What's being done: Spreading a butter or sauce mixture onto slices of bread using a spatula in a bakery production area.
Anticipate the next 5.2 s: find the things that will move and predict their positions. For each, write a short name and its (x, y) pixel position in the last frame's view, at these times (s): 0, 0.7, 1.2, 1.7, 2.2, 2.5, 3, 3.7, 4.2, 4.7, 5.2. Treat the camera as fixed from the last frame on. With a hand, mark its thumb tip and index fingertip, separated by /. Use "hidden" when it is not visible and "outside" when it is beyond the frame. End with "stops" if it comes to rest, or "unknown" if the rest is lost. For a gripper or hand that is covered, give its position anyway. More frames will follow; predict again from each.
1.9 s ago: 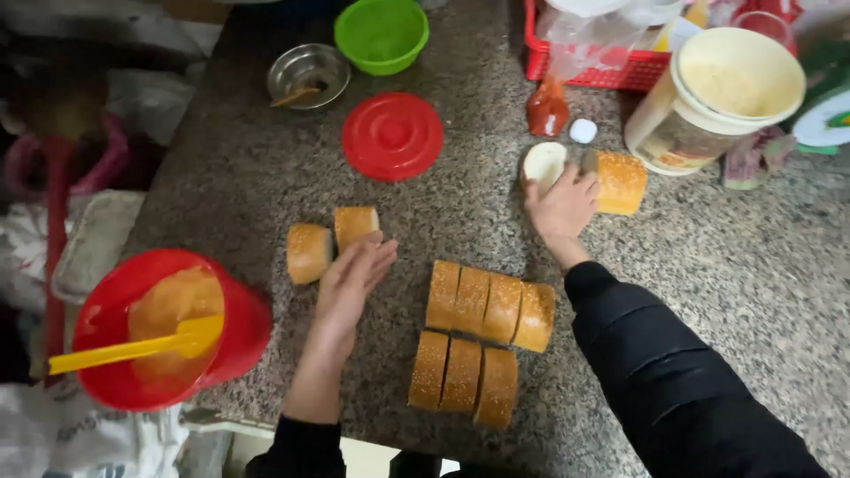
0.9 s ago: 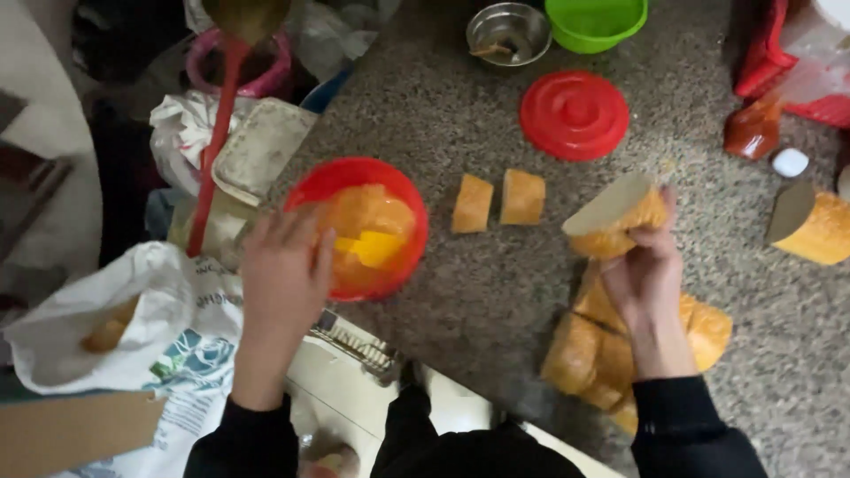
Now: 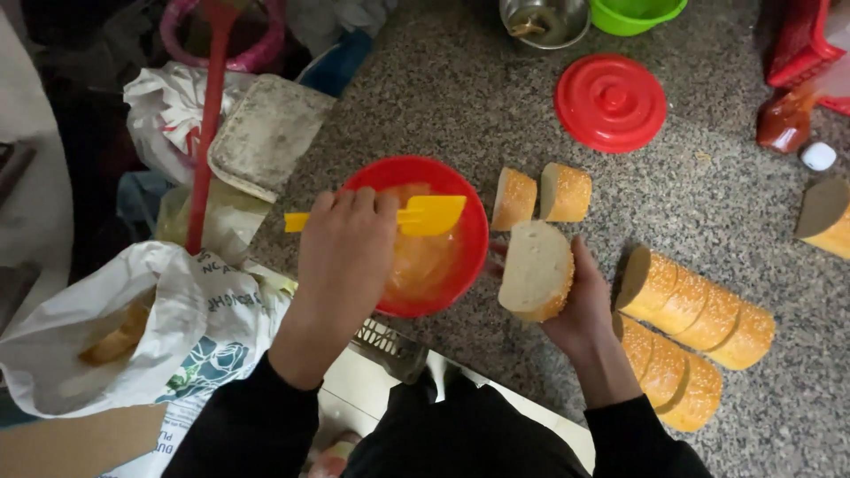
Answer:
yellow plastic spatula: (385, 218) (387, 253) (402, 260) (404, 261) (398, 238) (447, 247) (434, 262) (417, 254) (437, 266) (401, 260) (407, 260)
thick sesame bread slice: (537, 271) (527, 281) (535, 278) (533, 280) (533, 268) (519, 283) (543, 282) (560, 287) (556, 291) (556, 288) (549, 282)
left hand: (387, 225)/(382, 215) (403, 256)/(394, 247) (416, 259)/(412, 266) (417, 259)/(414, 267) (412, 248)/(405, 231) (448, 238)/(462, 233) (453, 250)/(436, 250) (454, 252)/(431, 248) (458, 270)/(444, 266) (414, 262)/(406, 266) (424, 264)/(418, 274)
right hand: (574, 227)/(516, 226) (566, 238)/(518, 241) (579, 242)/(526, 244) (574, 242)/(521, 247) (576, 227)/(523, 229) (556, 226)/(503, 231) (588, 221)/(535, 222) (599, 231)/(547, 228) (594, 228)/(537, 232) (593, 245)/(548, 244) (591, 253)/(537, 248)

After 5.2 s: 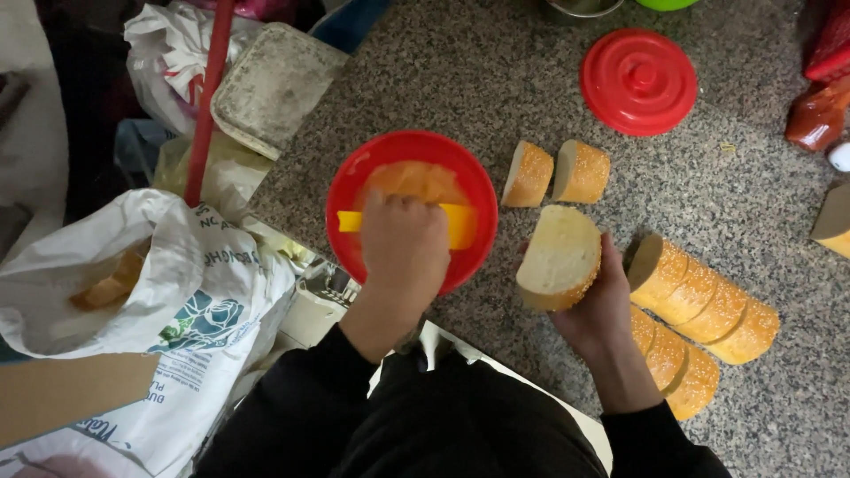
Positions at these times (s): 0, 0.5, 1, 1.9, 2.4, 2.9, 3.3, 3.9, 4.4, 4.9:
yellow plastic spatula: (414, 223) (445, 213) (472, 234) (453, 247) (452, 269) (417, 224) (390, 229) (395, 212) (414, 222) (412, 227)
thick sesame bread slice: (559, 258) (549, 228) (548, 247) (580, 251) (584, 253) (566, 251) (538, 261) (534, 254) (548, 279) (550, 275)
left hand: (432, 228)/(425, 238) (450, 204)/(455, 203) (505, 242)/(481, 234) (482, 244)/(475, 235) (482, 266)/(464, 281) (446, 213)/(421, 231) (417, 219)/(401, 220) (412, 213)/(398, 213) (425, 224)/(423, 228) (422, 229)/(421, 232)
right hand: (606, 230)/(549, 221) (604, 196)/(549, 190) (578, 201)/(527, 193) (624, 206)/(571, 198) (628, 208)/(569, 201) (609, 218)/(576, 226) (542, 284)/(586, 245) (519, 273)/(566, 215) (590, 239)/(545, 246) (590, 231)/(536, 236)

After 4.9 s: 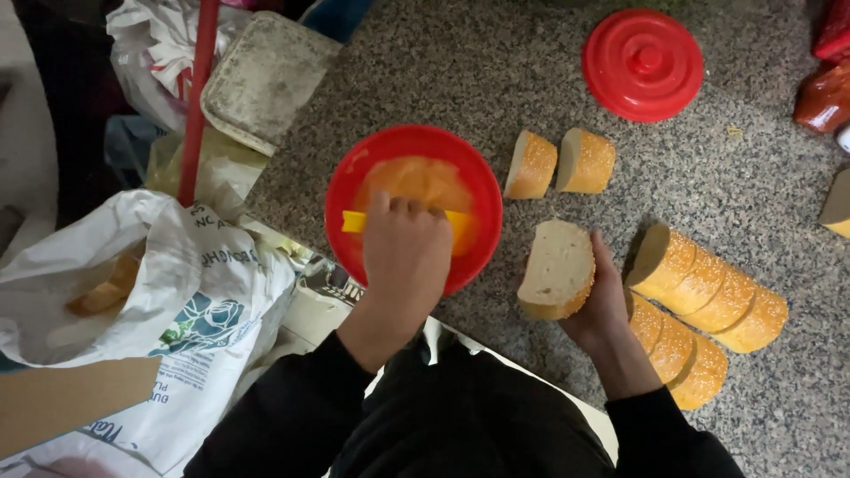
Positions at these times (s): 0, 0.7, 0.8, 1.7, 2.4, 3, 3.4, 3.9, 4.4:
yellow plastic spatula: (414, 226) (442, 203) (463, 210) (460, 209) (382, 195) (418, 221) (411, 221) (465, 226) (495, 256)
thick sesame bread slice: (556, 270) (542, 250) (535, 257) (554, 280) (564, 273) (561, 269) (551, 256) (550, 230) (537, 265)
left hand: (425, 228)/(424, 230) (448, 189)/(452, 191) (468, 203)/(479, 197) (495, 214)/(471, 208) (419, 183)/(390, 200) (427, 230)/(428, 242) (430, 224)/(419, 238) (475, 227)/(483, 216) (529, 269)/(503, 262)
right hand: (598, 225)/(541, 230) (588, 207)/(536, 209) (585, 209)/(530, 220) (590, 217)/(532, 221) (602, 216)/(542, 216) (602, 230)/(545, 227) (600, 223)/(548, 222) (603, 192)/(548, 189) (605, 209)/(560, 210)

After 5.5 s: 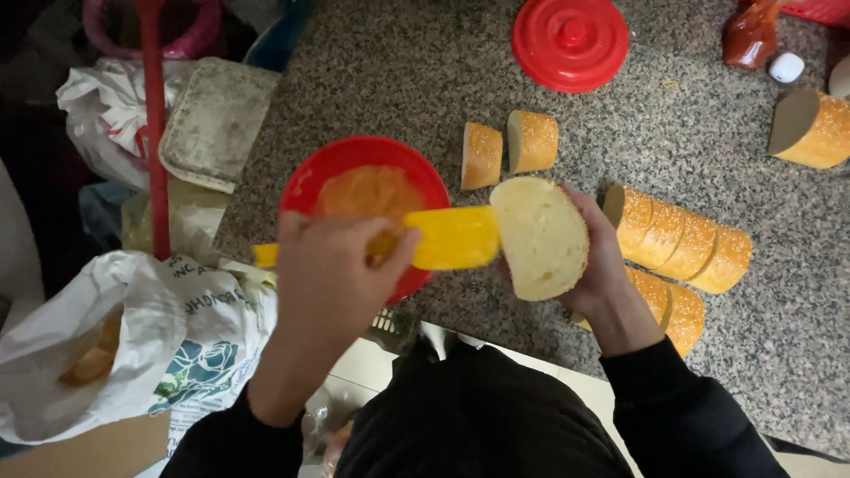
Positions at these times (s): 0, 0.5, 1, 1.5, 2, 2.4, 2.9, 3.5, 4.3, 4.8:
yellow plastic spatula: (388, 246) (433, 250) (498, 244) (513, 249) (485, 225) (454, 203) (471, 182) (424, 181) (314, 230) (358, 227)
thick sesame bread slice: (539, 238) (646, 253) (731, 342) (709, 336) stops
thick sesame bread slice: (796, 126) (796, 126) (796, 126) (796, 126) (796, 126) (796, 126) (755, 113) (730, 97) (508, 207) (506, 235)
left hand: (416, 233)/(399, 228) (458, 243)/(432, 262) (526, 245)/(503, 239) (538, 254)/(516, 251) (512, 228)/(489, 225) (471, 214)/(455, 201) (489, 185)/(475, 172) (442, 190)/(421, 168) (327, 221)/(321, 224) (369, 217)/(360, 218)
right hand: (566, 186)/(517, 199) (691, 218)/(650, 213) (768, 319)/(738, 310) (746, 312)/(722, 304) (824, 224)/(822, 220) (814, 131)/(848, 127) (779, 108)/(815, 113) (746, 65)/(807, 62) (538, 148)/(486, 165) (520, 185)/(480, 200)

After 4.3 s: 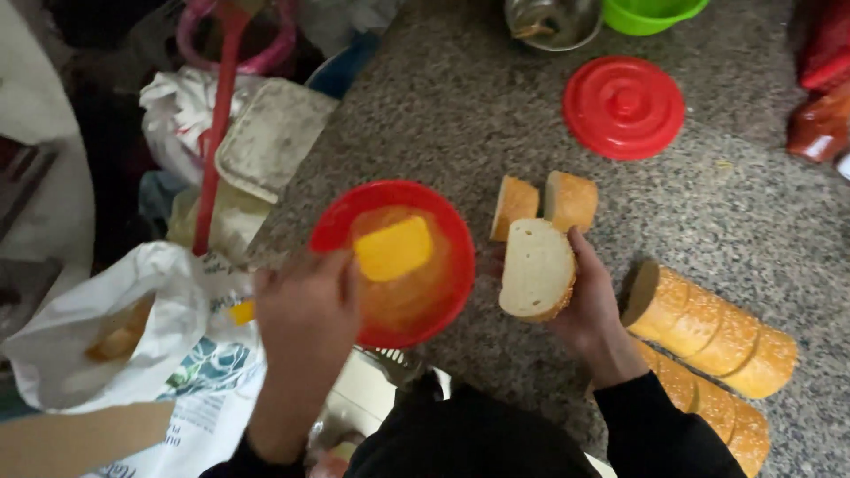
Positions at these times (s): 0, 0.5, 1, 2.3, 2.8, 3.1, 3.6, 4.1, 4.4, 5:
yellow plastic spatula: (340, 271) (384, 271) (391, 277) (403, 284) (407, 265) (392, 286) (361, 286) (388, 278) stops
thick sesame bread slice: (537, 270) (523, 299) (538, 300) (540, 292) (533, 312) (540, 318) (545, 316) (553, 321) (541, 317) (535, 312)
left hand: (354, 264)/(349, 265) (396, 263)/(387, 263) (399, 282)/(393, 281) (424, 286)/(413, 269) (431, 271)/(418, 257) (419, 289)/(402, 282) (380, 283)/(372, 280) (403, 279)/(402, 290) (396, 280)/(388, 287) (401, 281)/(391, 285)
right hand: (575, 225)/(520, 229) (551, 258)/(509, 262) (568, 265)/(516, 268) (591, 258)/(547, 249) (579, 272)/(543, 246) (581, 265)/(529, 254) (581, 281)/(535, 281) (581, 284)/(531, 275) (572, 282)/(522, 272) (567, 282)/(513, 280)

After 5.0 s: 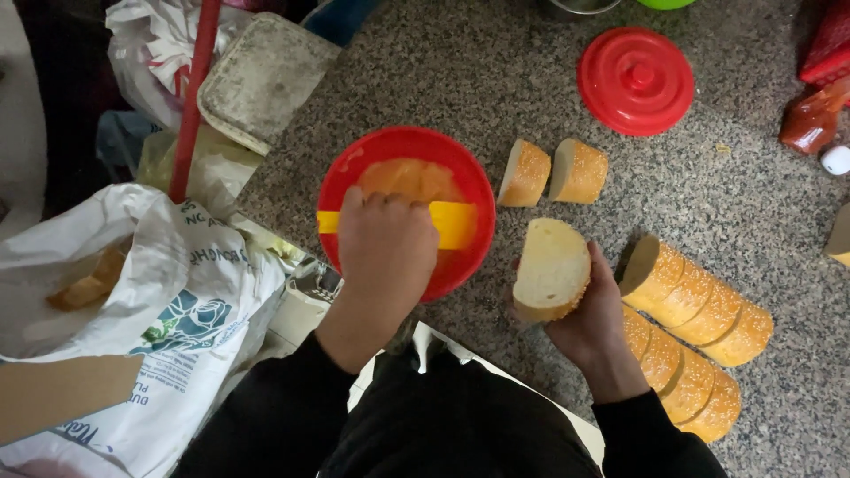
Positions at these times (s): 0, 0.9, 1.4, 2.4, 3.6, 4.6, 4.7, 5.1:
yellow plastic spatula: (405, 224) (449, 236) (513, 220) (419, 251) (405, 218) (449, 192) (465, 200) (442, 214)
thick sesame bread slice: (551, 270) (552, 252) (534, 303) (561, 237) (542, 254) (531, 255) (528, 257) (554, 257)
left hand: (423, 229)/(412, 233) (484, 241)/(462, 233) (539, 224)/(543, 215) (445, 245)/(423, 246) (421, 217)/(416, 228) (463, 165)/(456, 160) (476, 193)/(478, 178) (455, 211)/(443, 205)
right hand: (592, 239)/(532, 237) (591, 207)/(544, 210) (550, 235)/(525, 250) (579, 234)/(602, 206) (564, 258)/(572, 218) (580, 213)/(532, 212) (578, 212)/(539, 225) (605, 217)/(559, 206)

